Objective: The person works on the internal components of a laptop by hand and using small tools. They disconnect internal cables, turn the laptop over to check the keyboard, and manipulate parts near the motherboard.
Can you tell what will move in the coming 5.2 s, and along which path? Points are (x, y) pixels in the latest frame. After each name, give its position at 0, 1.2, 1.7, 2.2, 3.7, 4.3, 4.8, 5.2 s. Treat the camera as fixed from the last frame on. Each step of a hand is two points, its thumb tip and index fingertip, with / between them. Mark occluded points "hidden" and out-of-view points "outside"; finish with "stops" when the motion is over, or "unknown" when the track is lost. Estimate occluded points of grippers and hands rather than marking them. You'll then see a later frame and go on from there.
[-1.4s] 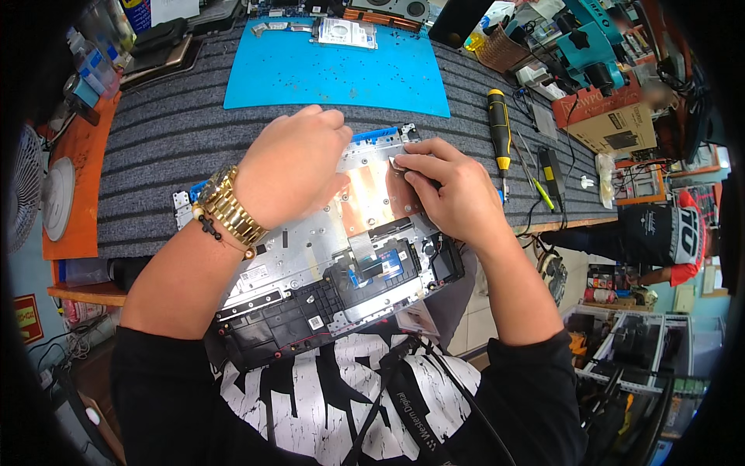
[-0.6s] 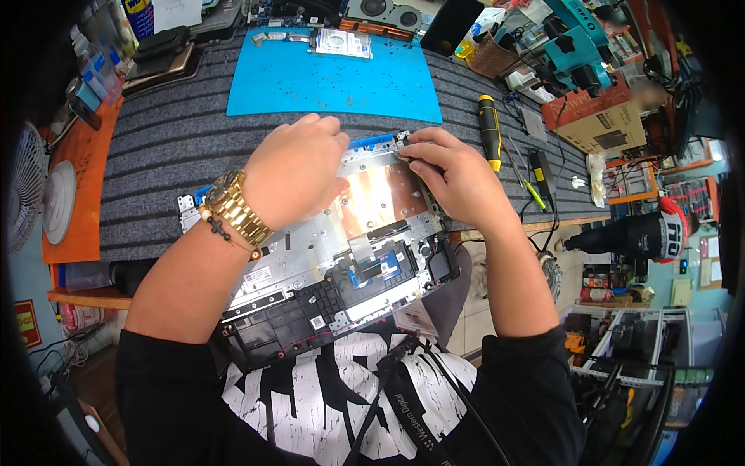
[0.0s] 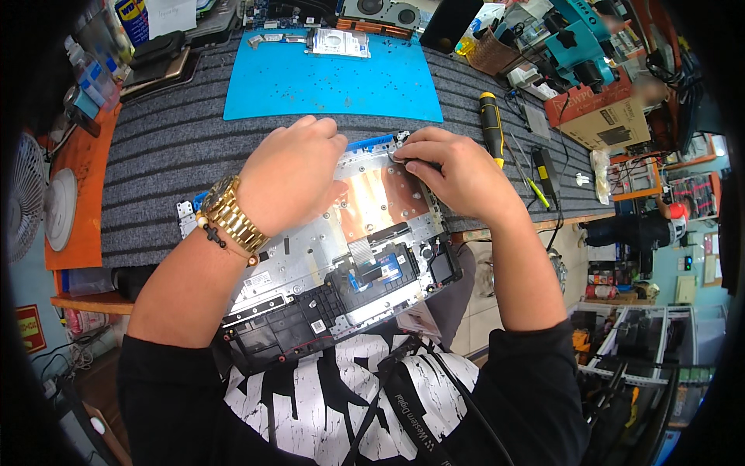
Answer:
blue and black utility knife: (435, 168) (428, 173) (434, 175) (435, 174) (429, 175) (426, 176) (419, 172) (430, 164)

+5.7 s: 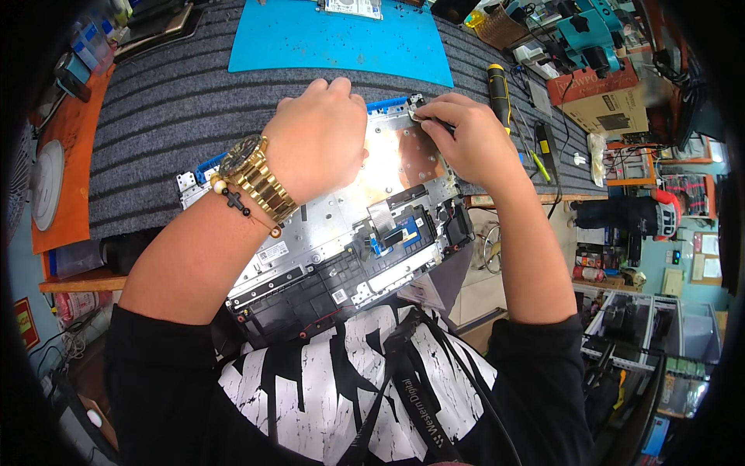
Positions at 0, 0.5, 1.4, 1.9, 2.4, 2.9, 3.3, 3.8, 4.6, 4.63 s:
blue and black utility knife: (449, 129) (446, 130) (444, 135) (443, 131) (467, 92) (469, 118) (456, 139) (471, 139) (447, 150) (447, 150)
right hand: (428, 123)/(422, 116) (425, 123)/(420, 118) (422, 124)/(418, 118) (424, 123)/(418, 119) (432, 113)/(424, 111) (439, 117)/(433, 113) (437, 136)/(432, 119) (462, 124)/(457, 110) (428, 145)/(426, 124) (427, 144)/(426, 124)

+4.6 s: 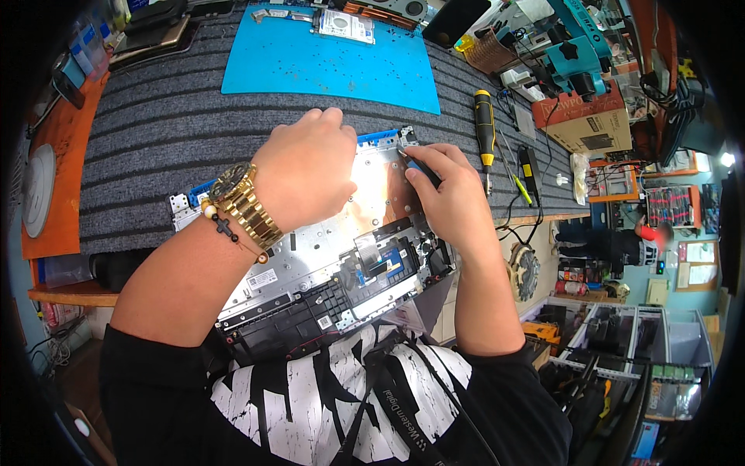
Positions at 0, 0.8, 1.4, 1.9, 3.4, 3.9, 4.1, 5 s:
blue and black utility knife: (433, 178) (429, 175) (428, 178) (428, 176) (436, 184) (432, 185) (429, 185) (445, 199)
right hand: (414, 173)/(413, 152) (410, 167)/(411, 150) (410, 169)/(411, 151) (409, 169)/(409, 150) (414, 179)/(412, 159) (413, 177)/(410, 158) (411, 175)/(410, 157) (427, 195)/(425, 173)

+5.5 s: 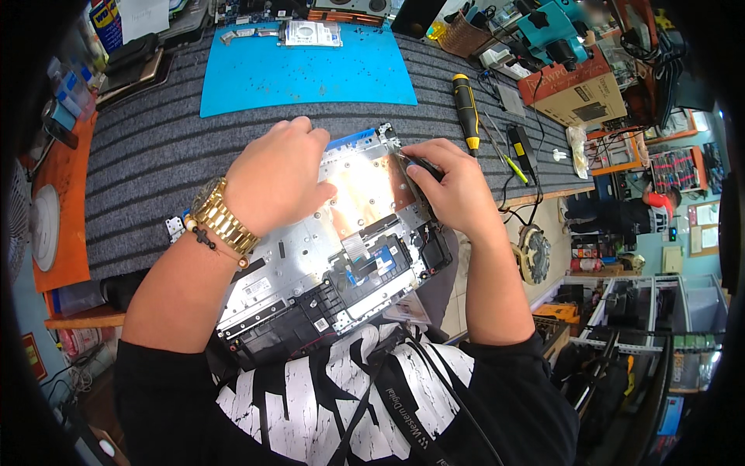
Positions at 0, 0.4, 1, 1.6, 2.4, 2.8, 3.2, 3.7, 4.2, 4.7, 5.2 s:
laptop keyboard top case with metal backplate: (311, 245) (312, 244) (315, 240) (318, 238) (309, 239) (306, 238) (310, 226) (321, 154) (336, 62) (327, 25) (329, 17)
blue and black utility knife: (435, 174) (429, 168) (443, 167) (457, 156) (475, 142) stops
left hand: (325, 184)/(317, 144) (325, 186)/(318, 146) (323, 153)/(315, 141) (289, 122)/(287, 121) (168, 272)/(169, 257) (186, 278)/(177, 279) (176, 250)/(178, 251) (179, 142)/(193, 138) (157, 90)/(169, 103) (195, 43)/(208, 32) (200, 32)/(211, 24)
right hand: (413, 167)/(408, 148) (409, 166)/(403, 149) (419, 167)/(414, 149) (435, 127)/(436, 102) (426, 221)/(426, 198) (425, 215)/(420, 199) (438, 210)/(432, 193) (460, 149)/(448, 146) (519, 59)/(474, 70) (462, 20)/(422, 11) (437, 9)/(408, 7)

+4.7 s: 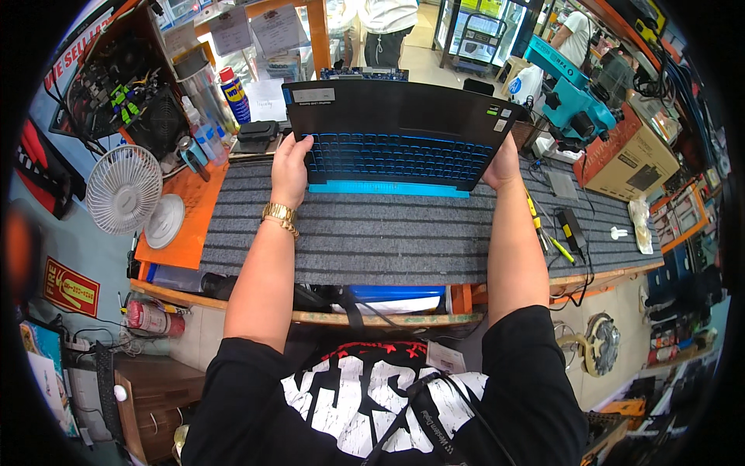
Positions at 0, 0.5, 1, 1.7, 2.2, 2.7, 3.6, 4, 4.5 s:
laptop keyboard top case with metal backplate: (398, 134) (399, 127) (396, 129) (394, 125) (393, 123) (394, 127) (393, 124) (390, 121) (395, 126)
left hand: (306, 138)/(315, 131) (309, 132)/(317, 125) (309, 135)/(315, 126) (317, 139)/(311, 118) (315, 138)/(309, 117) (319, 140)/(313, 121) (318, 135)/(321, 122) stops
right hand: (503, 117)/(472, 114) (484, 110)/(460, 112) (496, 112)/(465, 111) (483, 114)/(455, 118) (481, 117)/(457, 119) (460, 140)/(454, 129) (341, 196)/(330, 194) (378, 197)/(367, 197) (441, 182)/(436, 187)

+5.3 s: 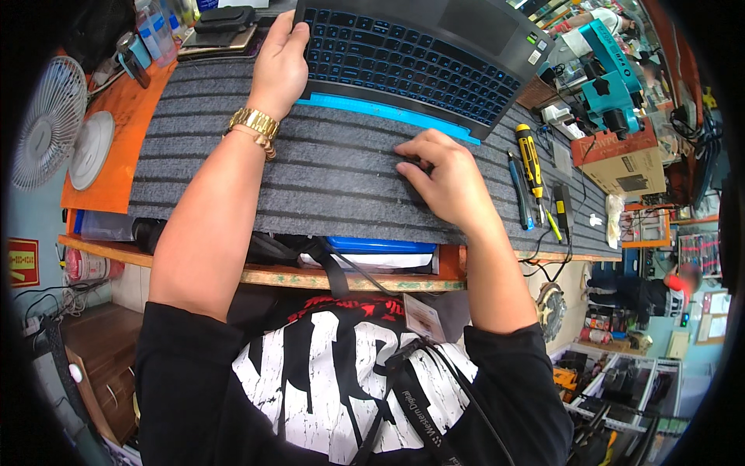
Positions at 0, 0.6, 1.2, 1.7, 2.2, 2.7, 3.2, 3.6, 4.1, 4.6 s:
laptop keyboard top case with metal backplate: (419, 49) (431, 52) (440, 53) (450, 55) (454, 51) (455, 49) (460, 55) (477, 50) (507, 48) (524, 51)
left hand: (298, 26)/(307, 11) (314, 13)/outside (323, 10)/outside (331, 9)/outside (344, 11)/outside (349, 12)/outside (356, 12)/outside (376, 1)/outside outside outside
right hand: (403, 168)/(402, 152) (383, 152)/(385, 148) (394, 144)/(397, 142) (383, 156)/(381, 148) (383, 152)/(383, 148) (389, 156)/(391, 145) (385, 151)/(389, 146) (385, 152)/(388, 145) (386, 144)/(391, 143) (393, 88)/(397, 88)

